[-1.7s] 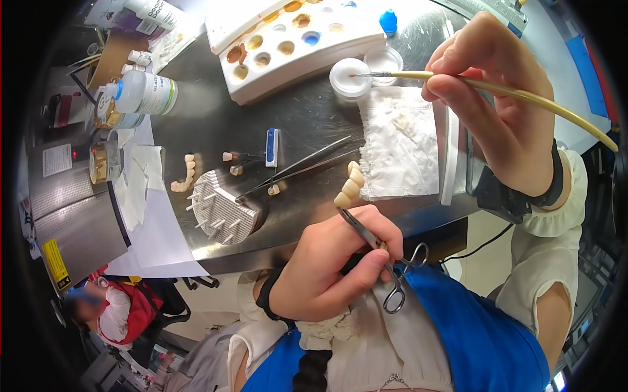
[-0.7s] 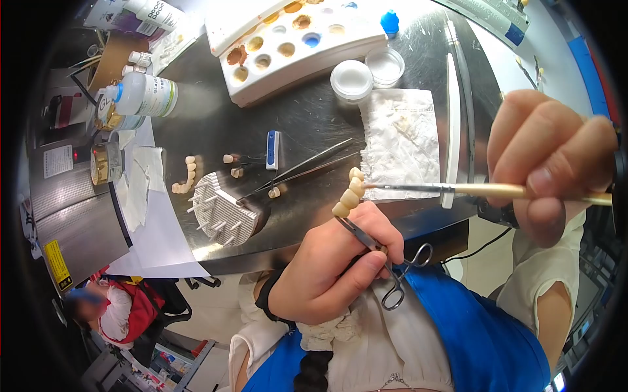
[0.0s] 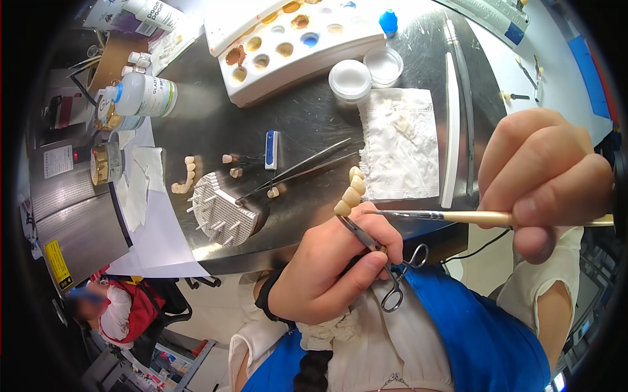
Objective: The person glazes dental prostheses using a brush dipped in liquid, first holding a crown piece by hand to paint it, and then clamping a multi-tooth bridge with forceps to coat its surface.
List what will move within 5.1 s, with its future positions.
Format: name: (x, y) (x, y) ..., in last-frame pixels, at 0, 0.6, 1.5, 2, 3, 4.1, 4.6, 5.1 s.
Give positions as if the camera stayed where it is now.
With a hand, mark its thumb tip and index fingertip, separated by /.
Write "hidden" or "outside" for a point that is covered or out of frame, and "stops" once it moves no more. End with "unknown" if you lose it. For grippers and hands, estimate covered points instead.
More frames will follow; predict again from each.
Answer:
thin wooden-handled paintbrush: (493, 218) (493, 221) (495, 222) (489, 220) (487, 208) (483, 208) (482, 197) (489, 209)
multi-tooth dental bridge: (353, 192) (354, 191) (354, 196) (353, 197) (349, 193) hidden (341, 182) (336, 180)
right hand: (510, 264)/(524, 214) (506, 268)/(521, 217) (514, 270)/(526, 218) (515, 269)/(525, 215) (513, 262)/(520, 214) (509, 251)/(477, 204) stops

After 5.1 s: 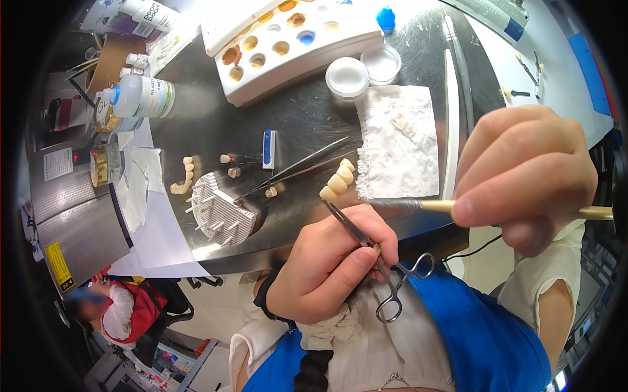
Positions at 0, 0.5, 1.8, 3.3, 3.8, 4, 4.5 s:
thin wooden-handled paintbrush: (489, 208) (468, 196) (484, 214) (486, 221) (484, 216) (477, 209) (494, 190)
multi-tooth dental bridge: (334, 179) (329, 177) (332, 180) (338, 189) stops
right hand: (510, 260)/(478, 206) (478, 243)/(440, 201) (505, 268)/(467, 214) (532, 281)/(488, 223) (531, 278)/(487, 224) (526, 277)/(481, 220) (523, 243)/(490, 203)

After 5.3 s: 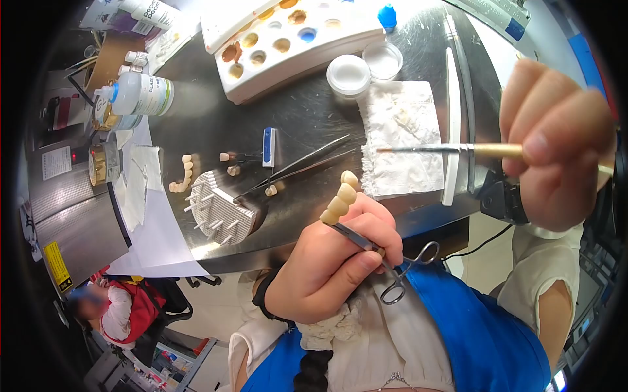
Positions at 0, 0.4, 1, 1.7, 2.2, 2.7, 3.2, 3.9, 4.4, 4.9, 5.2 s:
thin wooden-handled paintbrush: (500, 150) (500, 82) (498, 83) (497, 201) (501, 209) (491, 201) (491, 198) (501, 211) (505, 211) (504, 211) (508, 219)
multi-tooth dental bridge: (341, 199) (343, 187) (350, 189) (353, 195) (353, 195) (353, 194) (353, 194) (354, 193) (357, 197) (357, 205) (357, 207)
left hand: (378, 259)/(390, 258) (375, 252)/(397, 244) (379, 254)/(396, 241) (381, 251)/(397, 246) (381, 250)/(396, 247) (383, 252)/(395, 245) (384, 253)/(394, 247) (382, 248)/(397, 243) (381, 249)/(398, 246) (383, 254)/(399, 252) (384, 258)/(397, 256)
right hand: (578, 167)/(519, 144) (480, 67)/(440, 67) (464, 71)/(429, 72) (540, 258)/(512, 205) (539, 263)/(507, 210) (539, 269)/(507, 211) (536, 272)/(503, 212) (548, 272)/(509, 214) (551, 264)/(514, 211) (552, 263)/(519, 214) (556, 273)/(519, 215)

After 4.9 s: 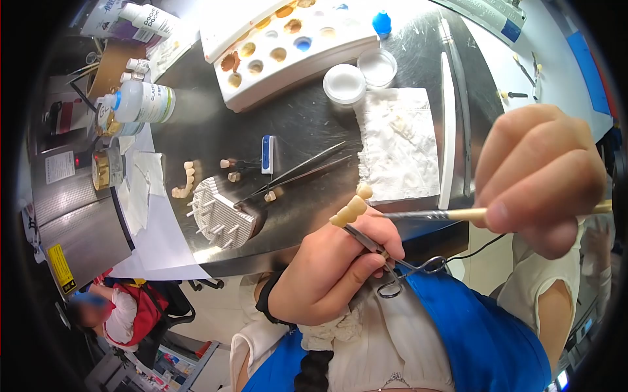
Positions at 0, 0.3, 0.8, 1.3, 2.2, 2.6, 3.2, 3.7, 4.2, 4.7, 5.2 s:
thin wooden-handled paintbrush: (491, 213) (495, 220) (493, 217) (488, 210) (475, 199) (474, 199) (481, 208) (481, 214) (463, 71) (486, 68) (485, 73)
steel locking forceps: (384, 255) (384, 257) (384, 257) (380, 253) (381, 253) (381, 252) (381, 250) (381, 249) (374, 245) stops
multi-tooth dental bridge: (352, 208) (352, 210) (352, 208) (342, 194) (346, 195) (346, 194) (347, 194) (347, 195) (334, 190) (337, 194) (337, 187)
left hand: (378, 255)/(393, 253) (379, 259)/(391, 257) (378, 259)/(393, 251) (376, 256)/(390, 247) (377, 258)/(389, 245) (377, 256)/(389, 244) (379, 252)/(390, 246) (378, 251)/(389, 246) (370, 249)/(384, 240) (371, 253)/(384, 244) (371, 249)/(382, 237)
right hand: (540, 263)/(507, 215) (544, 273)/(506, 216) (544, 274)/(503, 218) (529, 262)/(487, 209) (530, 269)/(480, 207) (526, 267)/(483, 208) (535, 275)/(490, 216) (539, 266)/(492, 216) (443, 53)/(446, 97) (480, 44)/(429, 61) (484, 56)/(427, 71)

